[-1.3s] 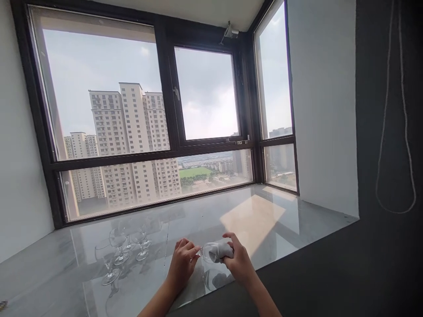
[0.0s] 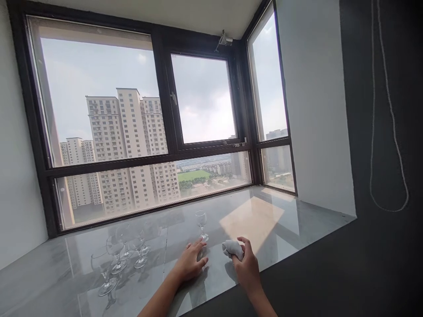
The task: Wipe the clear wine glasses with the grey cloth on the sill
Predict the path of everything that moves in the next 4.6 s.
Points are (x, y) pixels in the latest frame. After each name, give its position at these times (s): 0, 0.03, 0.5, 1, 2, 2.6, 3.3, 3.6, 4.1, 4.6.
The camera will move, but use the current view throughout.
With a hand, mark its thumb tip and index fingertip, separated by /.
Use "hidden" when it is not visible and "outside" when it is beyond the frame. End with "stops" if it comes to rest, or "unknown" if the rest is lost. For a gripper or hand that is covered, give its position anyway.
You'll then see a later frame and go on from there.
grey cloth: (233, 249) (232, 249) (234, 250) (232, 250) (213, 253) (225, 249) (226, 252) stops
clear wine glass: (137, 251) (137, 251) (137, 251) (147, 247) (209, 251) (210, 243) (201, 246) (205, 241) (204, 239) (204, 231)
left hand: (205, 259)/(208, 245) (202, 254)/(205, 244) (154, 241)/(133, 243) (155, 243)/(142, 240) (202, 254)/(205, 251) (203, 251)/(200, 255) (202, 254)/(202, 255) (203, 257)/(206, 250) (202, 264)/(210, 257) (211, 265)/(212, 245)
right hand: (235, 252)/(236, 239) (235, 253)/(236, 239) (234, 253)/(236, 240) (235, 253)/(236, 241) (225, 262)/(215, 244) (225, 253)/(228, 238) (231, 258)/(229, 241) stops

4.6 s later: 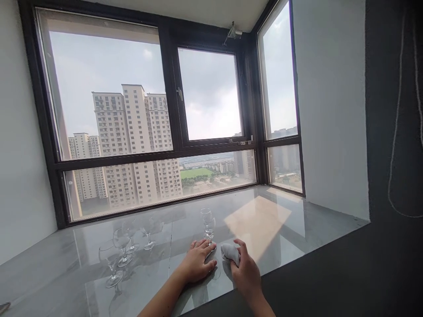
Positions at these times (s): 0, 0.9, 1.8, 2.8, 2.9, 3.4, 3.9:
grey cloth: (230, 253) (231, 254) (231, 254) (224, 245) (227, 243) (231, 245) (236, 242)
clear wine glass: (148, 233) (148, 233) (155, 227) (215, 246) (216, 249) (216, 240) (211, 248)
left hand: (216, 264)/(217, 244) (180, 231)/(182, 241) (157, 232)/(155, 231) (207, 251)/(207, 254) (211, 252)/(208, 255) (211, 248)/(207, 254) (214, 248)/(210, 256)
right hand: (236, 259)/(234, 242) (236, 259)/(234, 243) (235, 259)/(232, 244) (229, 254)/(226, 234) (231, 249)/(230, 232) (232, 252)/(234, 236) (236, 243)/(240, 233)

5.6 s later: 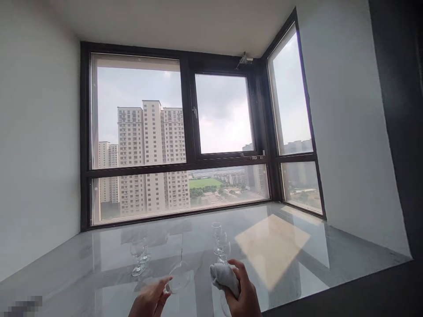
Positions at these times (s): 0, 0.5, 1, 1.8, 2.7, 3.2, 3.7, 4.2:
grey cloth: (225, 276) (218, 285) (224, 280) (232, 274) (221, 282) (222, 281) (227, 277) (224, 273)
clear wine glass: (178, 281) (208, 305) (202, 269) (207, 241) stops
clear wine glass: (137, 257) (137, 257) (137, 257) (137, 257) (191, 265) (209, 294) (200, 272) (201, 271)
left hand: (167, 291)/(171, 280) (199, 308)/(200, 303) (209, 274)/(207, 275) (179, 255)/(175, 243) (189, 277)/(185, 260) (208, 310)/(208, 281) (203, 285)/(202, 280) (205, 283)/(205, 287)
right hand: (224, 287)/(227, 265) (228, 303)/(219, 271) (227, 296)/(225, 265) (234, 283)/(234, 259) (225, 298)/(223, 267) (229, 296)/(225, 265) (233, 291)/(230, 261) (227, 285)/(230, 257)

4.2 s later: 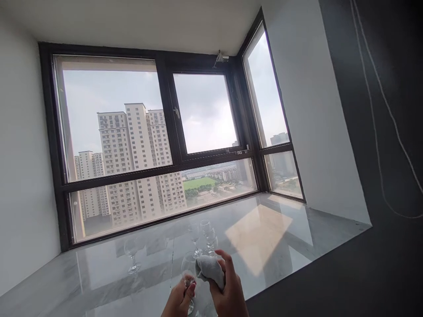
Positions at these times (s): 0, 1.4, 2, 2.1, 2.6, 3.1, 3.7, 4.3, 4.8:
grey cloth: (210, 269) (236, 270) (237, 270) (237, 269) (236, 268) (225, 271) (198, 286) (208, 272) (208, 273)
clear wine glass: (189, 271) (198, 248) (198, 253) stops
clear wine glass: (132, 255) (132, 255) (132, 255) (132, 255) (137, 250) (187, 272) (189, 278) (191, 284) (190, 283)
left hand: (194, 282)/(196, 286) (201, 261)/(202, 258) (151, 256)/(144, 253) (139, 257)/(124, 254) (140, 256)/(136, 251) (183, 282)/(185, 265) unknown
right hand: (213, 280)/(215, 252) (241, 277)/(238, 258) (240, 275)/(240, 259) (240, 275)/(240, 259) (241, 276)/(240, 259) (232, 282)/(228, 261) (207, 307)/(195, 274) (218, 287)/(209, 256) (210, 282)/(213, 251)

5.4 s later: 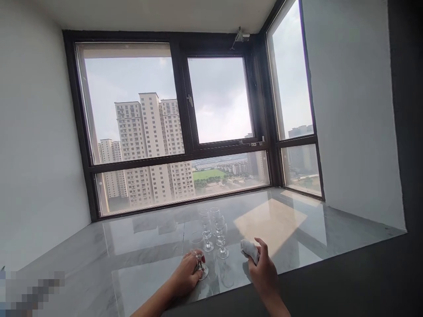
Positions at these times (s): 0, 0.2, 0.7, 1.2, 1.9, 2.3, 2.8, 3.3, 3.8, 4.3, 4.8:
grey cloth: (250, 251) (246, 247) (212, 254) (209, 254) (217, 243) (246, 243) (245, 246) stops
clear wine glass: (208, 235) (208, 235) (208, 235) (208, 235) (208, 235) (208, 235) (208, 235) (208, 235) (206, 235) (155, 245) (147, 243)
clear wine glass: (200, 260) (201, 256) (201, 262) (202, 255) (202, 247) (195, 249) (185, 253) (152, 235) (153, 231) stops
left hand: (199, 272)/(205, 264) (201, 269)/(206, 263) (192, 261)/(201, 258) (193, 259)/(200, 260) (201, 257)/(204, 261) (201, 261)/(205, 256) (189, 260)/(190, 259) (155, 244)/(150, 244) (214, 263)/(214, 248) (167, 276)/(168, 268) (154, 267)/(156, 259)
right hand: (254, 254)/(254, 239) (248, 253)/(250, 237) (222, 262)/(211, 240) (220, 260)/(209, 237) (222, 251)/(220, 232) (246, 245)/(252, 236) (246, 247)/(249, 239) stops

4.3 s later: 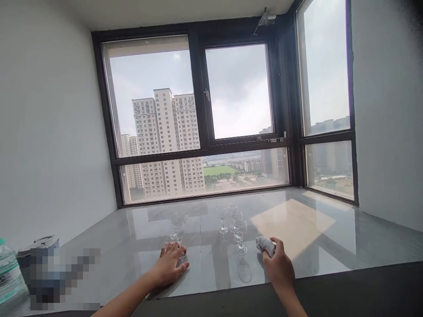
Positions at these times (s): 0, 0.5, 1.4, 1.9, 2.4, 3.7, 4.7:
clear wine glass: (242, 236) (242, 236) (242, 236) (237, 236) (169, 239) (167, 234) (167, 234)
clear wine glass: (223, 220) (223, 220) (223, 220) (223, 220) (223, 220) (223, 220) (189, 222)
clear wine glass: (176, 234) (169, 231) (172, 226) stops
left hand: (187, 263)/(187, 256) (175, 254)/(176, 247) (194, 264)/(193, 249) (246, 271)/(245, 251) (173, 270)/(177, 252) (225, 259)/(223, 241) (200, 231)/(194, 225)

